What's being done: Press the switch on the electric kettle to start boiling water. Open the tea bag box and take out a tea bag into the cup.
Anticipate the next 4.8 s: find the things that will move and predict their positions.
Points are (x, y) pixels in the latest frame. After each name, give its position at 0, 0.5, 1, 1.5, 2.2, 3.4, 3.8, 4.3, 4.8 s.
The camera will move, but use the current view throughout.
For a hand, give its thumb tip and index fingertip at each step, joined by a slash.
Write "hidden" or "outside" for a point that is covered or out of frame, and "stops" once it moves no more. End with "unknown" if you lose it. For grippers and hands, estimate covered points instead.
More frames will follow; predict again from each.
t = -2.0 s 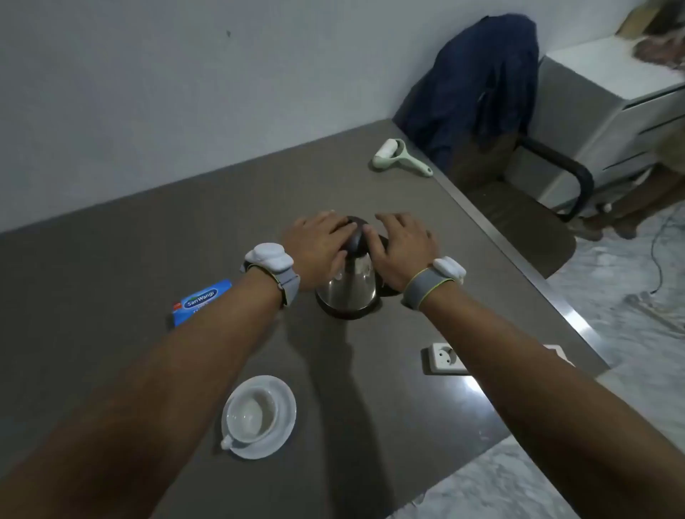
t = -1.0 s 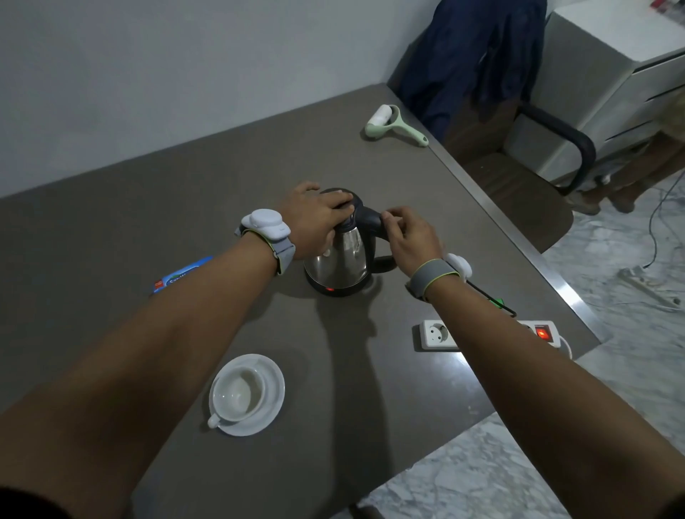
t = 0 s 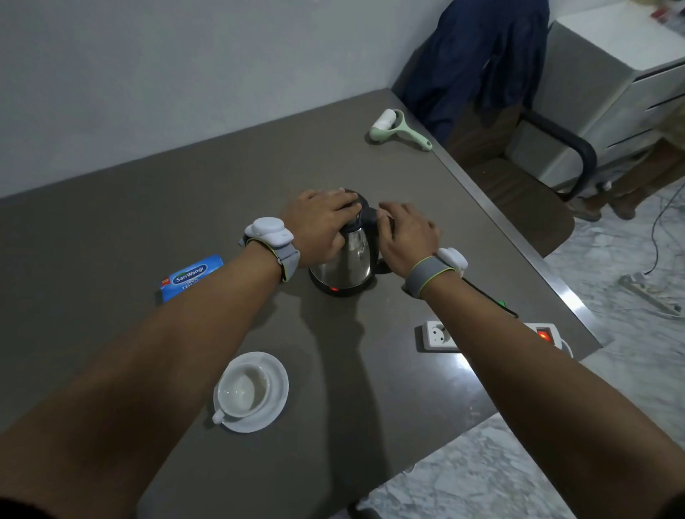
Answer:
blue cardboard tea box: (190, 278) (190, 278) (190, 278) (191, 290) (186, 291) (187, 274) (186, 278) (185, 279) (184, 271)
left hand: (336, 232)/(355, 204) (240, 241)/(247, 219) (173, 304)/(171, 286) (191, 317)/(174, 295) (187, 322)/(179, 326) (195, 309)/(191, 292) (155, 304)/(153, 296) (159, 312)/(153, 303) (166, 313)/(168, 306)
right hand: (382, 213)/(381, 208) (291, 212)/(293, 197) (201, 260)/(199, 243) (213, 304)/(209, 286) (200, 273)/(200, 267) (198, 287)/(197, 257) (221, 259)/(214, 246) (206, 260)/(206, 250) (195, 293)/(200, 296)

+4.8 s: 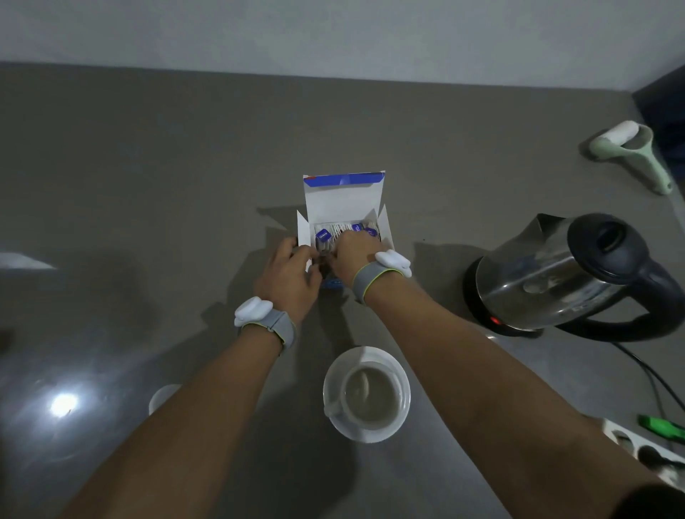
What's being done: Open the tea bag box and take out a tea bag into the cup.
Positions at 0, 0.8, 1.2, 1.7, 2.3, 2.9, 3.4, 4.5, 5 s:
tea bag with string and blue tag: hidden hidden (342, 261) (338, 264) (362, 298) (378, 379) (364, 390) (365, 402) (365, 402)
left hand: (311, 266)/(315, 258) (331, 272)/(320, 266) (330, 274)/(324, 265) (324, 289)/(321, 277) (333, 344)/(327, 318) (380, 432)/(363, 359) (375, 451)/(352, 368) (356, 432)/(347, 368) (330, 401)/(316, 345)
right hand: (340, 253)/(341, 258) (325, 248)/(330, 252) (337, 244)/(338, 243) (344, 247)/(343, 248) (381, 279)/(376, 281) (407, 372)/(409, 383) (389, 416)/(389, 424) outside (456, 422)/(451, 407)

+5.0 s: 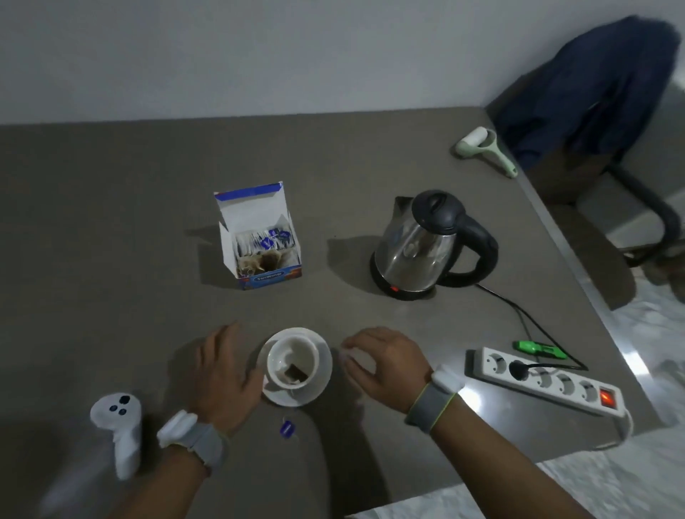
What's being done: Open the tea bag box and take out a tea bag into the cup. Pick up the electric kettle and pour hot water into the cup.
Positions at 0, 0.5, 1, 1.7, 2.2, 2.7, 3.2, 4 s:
steel electric kettle with black handle: (426, 243) (426, 243) (426, 243) (431, 242) (437, 231) (398, 262) (371, 323) (364, 362)
left hand: (256, 369)/(239, 326) (415, 271)/(431, 228) (430, 255)/(443, 223) (425, 258)/(442, 222) (429, 248)/(452, 209) (292, 312)/(293, 284) (262, 389)/(246, 352) (267, 390)/(261, 383)
right hand: (345, 354)/(345, 347) (469, 212)/(471, 206) (469, 220)/(469, 243) (467, 223)/(473, 254) (479, 212)/(481, 241) (450, 233)/(460, 259) (392, 294)/(417, 306) (342, 335)/(396, 337)

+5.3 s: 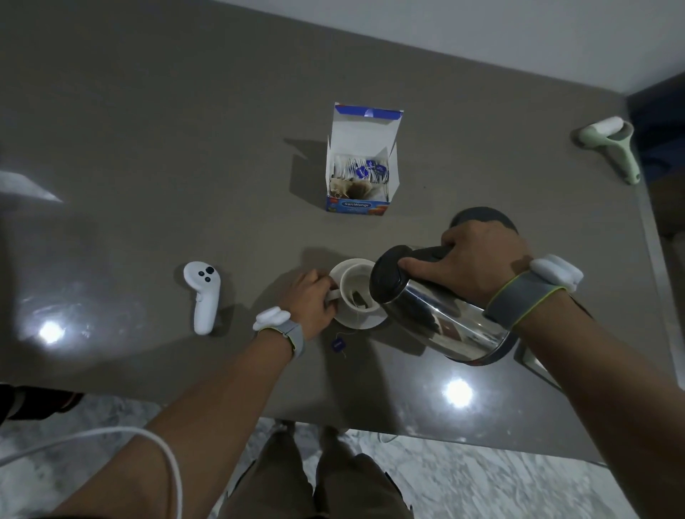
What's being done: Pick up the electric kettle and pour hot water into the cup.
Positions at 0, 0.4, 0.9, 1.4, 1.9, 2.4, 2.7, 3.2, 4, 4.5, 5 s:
right hand: (400, 258)/(456, 269) (398, 259)/(456, 268) (393, 259)/(454, 265) (386, 261)/(447, 263) (377, 262)/(439, 260) stops

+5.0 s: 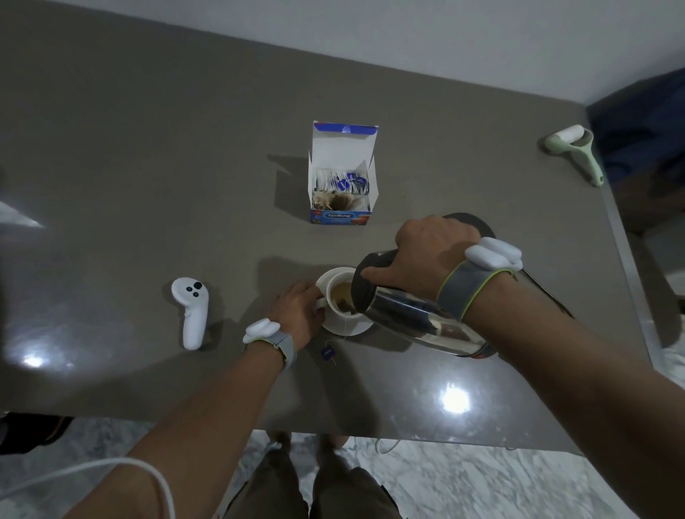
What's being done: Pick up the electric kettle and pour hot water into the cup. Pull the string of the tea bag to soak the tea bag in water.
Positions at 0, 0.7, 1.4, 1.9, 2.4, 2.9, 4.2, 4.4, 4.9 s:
steel electric kettle with black handle: (420, 304) (421, 305) (432, 307) (428, 309) (459, 295) (482, 300) (490, 298) stops
right hand: (356, 268)/(413, 259) (358, 266)/(415, 258) (391, 258)/(450, 272) (435, 268)/(473, 294) (503, 279)/(521, 315) (539, 296)/(545, 329) (400, 322)/(398, 322) (342, 336)/(345, 341) (340, 325)/(337, 338)

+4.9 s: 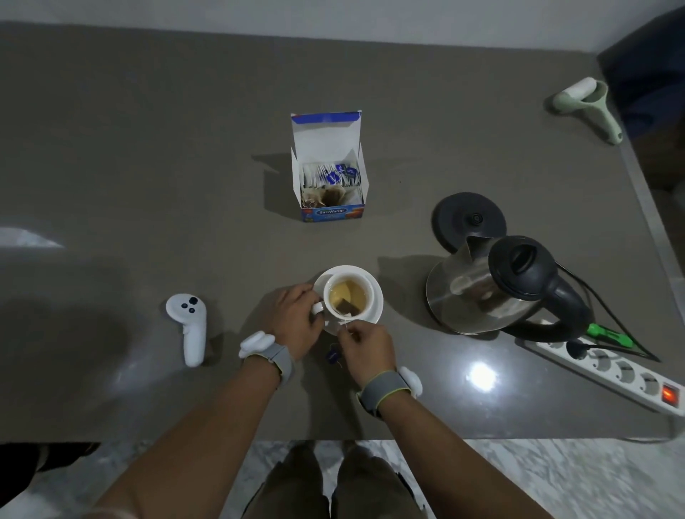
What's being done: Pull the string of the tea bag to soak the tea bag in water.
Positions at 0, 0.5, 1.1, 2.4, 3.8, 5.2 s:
right hand: (340, 328)/(339, 343) (353, 299)/(349, 311) (355, 305)/(348, 309) (353, 304)/(346, 304) (356, 301)/(349, 302) (353, 303)/(354, 317)

